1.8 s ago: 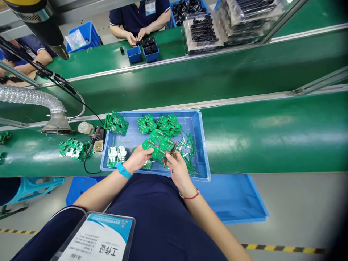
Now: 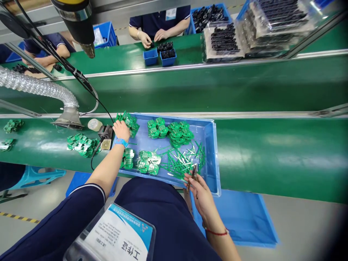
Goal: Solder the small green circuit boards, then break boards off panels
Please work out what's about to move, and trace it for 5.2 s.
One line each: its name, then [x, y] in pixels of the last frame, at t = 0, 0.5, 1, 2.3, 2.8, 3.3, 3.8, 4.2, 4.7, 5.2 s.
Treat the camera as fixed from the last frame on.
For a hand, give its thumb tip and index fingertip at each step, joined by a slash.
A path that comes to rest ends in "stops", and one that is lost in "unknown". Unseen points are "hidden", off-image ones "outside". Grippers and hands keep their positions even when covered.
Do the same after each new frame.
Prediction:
small cutting pliers: [192, 176] [184, 171] [186, 187] [191, 175] [187, 175] [193, 182] [188, 187] [184, 183] [184, 181] [186, 181]
green circuit board panel: [128, 123] [155, 139] [168, 152] [176, 148] [170, 144] [134, 135] [138, 135] stops
left hand: [128, 128]/[126, 124] [144, 129]/[141, 131] [163, 144]/[157, 146] [168, 146]/[167, 146] [163, 146]/[161, 150] [135, 130]/[133, 131] [143, 129]/[143, 128] [142, 129]/[142, 127] [126, 121]/[125, 118] [126, 118]/[125, 117]
right hand: [188, 178]/[189, 173] [180, 182]/[176, 169] [181, 185]/[174, 175] [183, 182]/[183, 170] [188, 179]/[182, 171] [200, 188]/[194, 178] [193, 192]/[188, 181] [189, 189]/[184, 178] [188, 187]/[183, 176] [188, 189]/[184, 175]

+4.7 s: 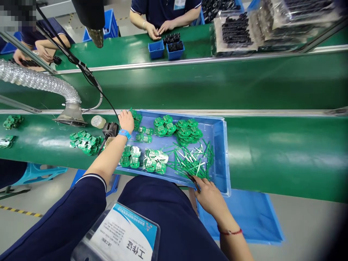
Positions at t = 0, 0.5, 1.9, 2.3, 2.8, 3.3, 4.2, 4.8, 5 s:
small cutting pliers: [194, 181] [197, 182] [197, 172] [222, 166] [217, 187] [210, 188] [180, 151] [194, 166] [191, 166]
green circuit board panel: [133, 118] [138, 116] [183, 192] [199, 160] [198, 164] [181, 160] [168, 167] [144, 136] [144, 136]
left hand: [132, 119]/[130, 116] [132, 115]/[132, 115] [195, 174]/[188, 171] [194, 160]/[188, 156] [191, 159]/[179, 157] [171, 155]/[170, 160] [158, 157]/[159, 157] [139, 134]/[138, 134] [137, 135]/[136, 134]
right hand: [199, 187]/[192, 176] [199, 190]/[194, 175] [195, 181]/[192, 171] [210, 173]/[209, 167] [210, 192]/[203, 182] [211, 188]/[208, 186] [173, 157]/[175, 151] [186, 168]/[188, 165] [184, 169]/[187, 165]

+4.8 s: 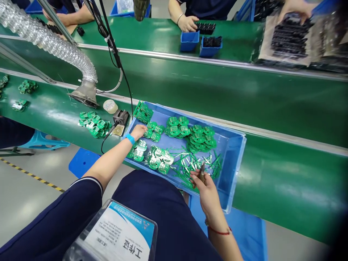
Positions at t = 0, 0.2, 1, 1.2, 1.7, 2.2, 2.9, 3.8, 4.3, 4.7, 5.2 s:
small cutting pliers: [201, 175] [198, 174] [195, 178] [193, 179] [200, 191] [211, 187] [224, 182] [200, 188] [202, 190] [197, 193] [193, 198]
green circuit board panel: [154, 131] [154, 131] hidden hidden hidden [168, 138] [168, 138] [168, 138] hidden hidden hidden
green circuit board panel: [144, 112] [144, 112] [170, 130] [184, 146] [194, 157] [190, 168] [214, 173] [190, 153] [149, 124] [154, 129] [153, 131]
left hand: [149, 128]/[147, 127] [147, 128]/[146, 127] [157, 117]/[156, 119] [172, 129]/[171, 130] [181, 137]/[179, 137] [189, 152]/[185, 149] [204, 164]/[194, 158] [181, 144]/[177, 146] [140, 116]/[137, 113] [160, 122]/[155, 122] [160, 131]/[160, 127]
right hand: [193, 174]/[195, 171] [190, 175]/[192, 171] [188, 182]/[189, 170] [187, 184]/[186, 169] [196, 193]/[191, 180] [208, 195]/[205, 182] [219, 185]/[215, 173] [204, 196]/[198, 184] [207, 199]/[203, 185] [201, 202]/[197, 187] [196, 207]/[194, 192]

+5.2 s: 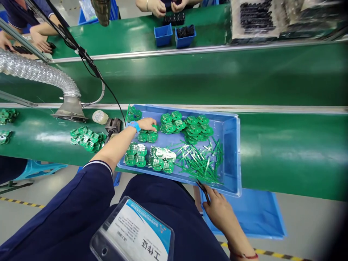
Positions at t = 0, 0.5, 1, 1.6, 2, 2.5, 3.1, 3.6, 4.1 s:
small cutting pliers: [203, 191] [200, 188] [194, 179] [203, 183] [217, 182] [218, 189] [213, 183] [202, 177] [201, 177]
green circuit board panel: [133, 114] [131, 114] [137, 110] [184, 147] [180, 149] [197, 172] [177, 153] [147, 131] [148, 132]
left hand: [155, 132]/[154, 128] [148, 120]/[147, 115] [133, 112]/[133, 115] [179, 132]/[173, 136] [178, 149]/[175, 145] [200, 179]/[194, 175] [172, 148]/[168, 148] [140, 130]/[141, 131] [140, 134]/[139, 132]
right hand: [208, 199]/[203, 185] [206, 198]/[199, 182] [198, 187]/[189, 170] [197, 184]/[189, 170] [227, 189]/[217, 180] [220, 191]/[203, 178] [225, 191]/[215, 182] [208, 184]/[202, 171] [203, 182]/[200, 169]

